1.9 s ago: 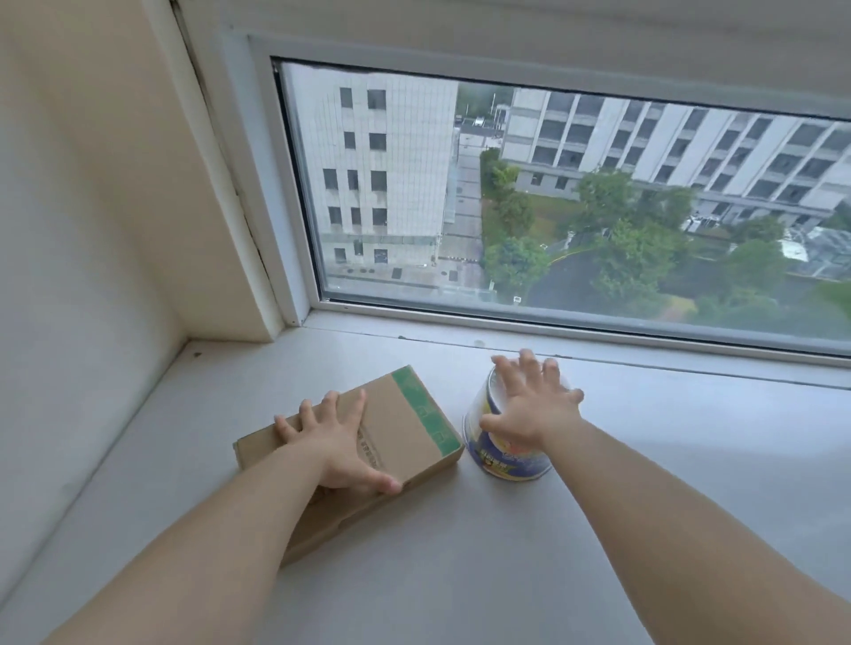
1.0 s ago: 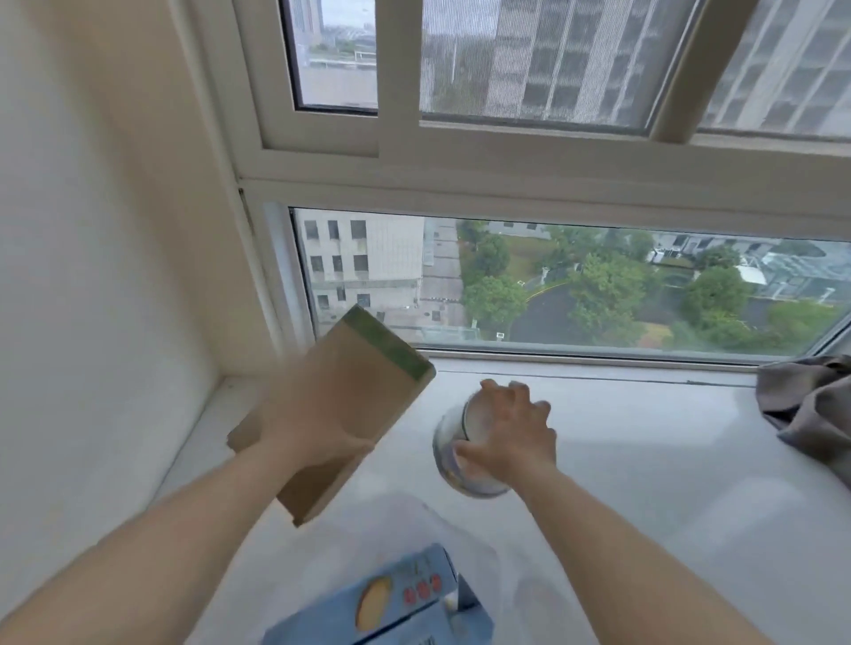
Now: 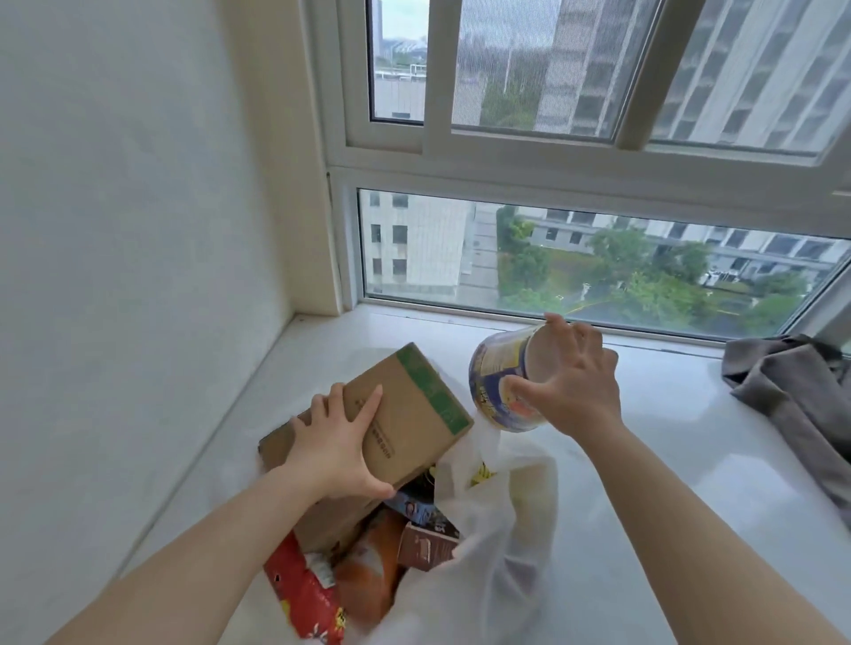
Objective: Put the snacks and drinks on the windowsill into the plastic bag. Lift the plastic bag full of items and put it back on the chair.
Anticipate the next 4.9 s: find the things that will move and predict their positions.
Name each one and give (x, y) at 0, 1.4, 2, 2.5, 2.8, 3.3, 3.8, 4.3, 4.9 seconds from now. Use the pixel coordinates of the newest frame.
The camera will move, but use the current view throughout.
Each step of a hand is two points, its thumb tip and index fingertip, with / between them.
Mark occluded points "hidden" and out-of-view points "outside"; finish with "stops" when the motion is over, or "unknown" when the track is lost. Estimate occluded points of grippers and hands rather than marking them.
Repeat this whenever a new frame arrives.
brown cardboard box with green stripe: (370, 442) (375, 468) (375, 468) (375, 468) (375, 468) (375, 468) (393, 459) (420, 489) (420, 489)
blue snack cup with white lid: (516, 380) (465, 472) (436, 586) (420, 637) stops
white plastic bag: (419, 545) (408, 545) (401, 566) (394, 568) (382, 554) (393, 543) (409, 535) (418, 544) (387, 548)
left hand: (397, 490)/(379, 379) (591, 590)/(591, 589) outside outside outside (476, 630)/(469, 607) (432, 434)/(388, 370) (372, 402)/(360, 366) (260, 422)/(236, 461)
right hand: (509, 377)/(546, 313) (479, 467)/(481, 369) (420, 596)/(409, 471) (431, 532)/(414, 517) (467, 488)/(509, 453) (573, 360)/(569, 365) (575, 377)/(550, 369) (538, 355)/(535, 370) (480, 467)/(481, 475)

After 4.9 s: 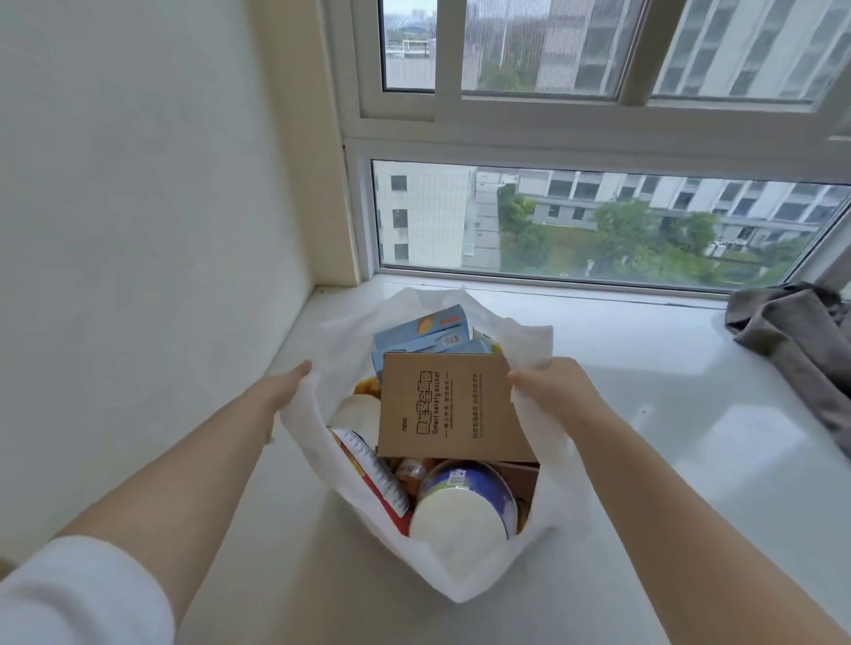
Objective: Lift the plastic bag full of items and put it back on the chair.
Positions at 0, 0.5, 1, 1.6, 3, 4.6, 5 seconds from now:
brown cardboard box with green stripe: (452, 407) (458, 411) (461, 373) (483, 336) outside outside outside
blue snack cup with white lid: (463, 512) (463, 521) (463, 465) (500, 418) hidden outside outside
white plastic bag: (432, 452) (446, 472) (451, 459) (468, 418) outside outside outside
left hand: (314, 357)/(292, 396) (311, 296)/(315, 299) (279, 252)/(296, 252) (348, 174)/(370, 190) unknown
right hand: (510, 377)/(511, 384) (548, 455)/(566, 441) (608, 257)/(609, 273) (641, 143)/(601, 177) outside outside outside

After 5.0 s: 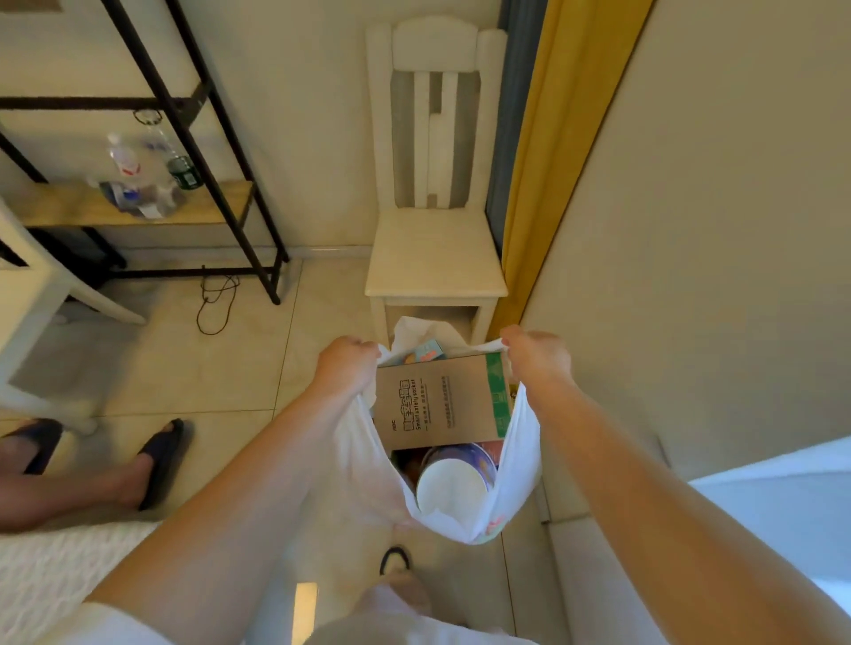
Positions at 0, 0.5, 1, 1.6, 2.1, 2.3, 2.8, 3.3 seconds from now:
brown cardboard box with green stripe: (440, 400) (427, 304) (450, 211) (430, 123) (438, 98) (445, 107) (447, 127) (449, 142)
blue snack cup with white lid: (455, 485) (433, 358) (471, 244) (435, 140) (442, 111) (451, 121) (455, 142) (456, 162)
white plastic bag: (441, 443) (425, 334) (454, 237) (428, 142) (433, 110) (441, 115) (447, 130) (450, 143)
left hand: (369, 346)/(372, 355) (365, 237)/(372, 251) (382, 153)/(389, 159) (385, 62)/(390, 71) (400, 36)/(405, 57) (407, 62)/(412, 77) (411, 90)/(417, 102) (404, 116)/(409, 126)
right hand: (506, 332)/(508, 353) (498, 241)/(497, 257) (494, 139)/(496, 158) (481, 52)/(477, 69) (484, 47)/(476, 59) (491, 67)/(480, 79) (485, 88)/(477, 102) (486, 112)/(484, 126)

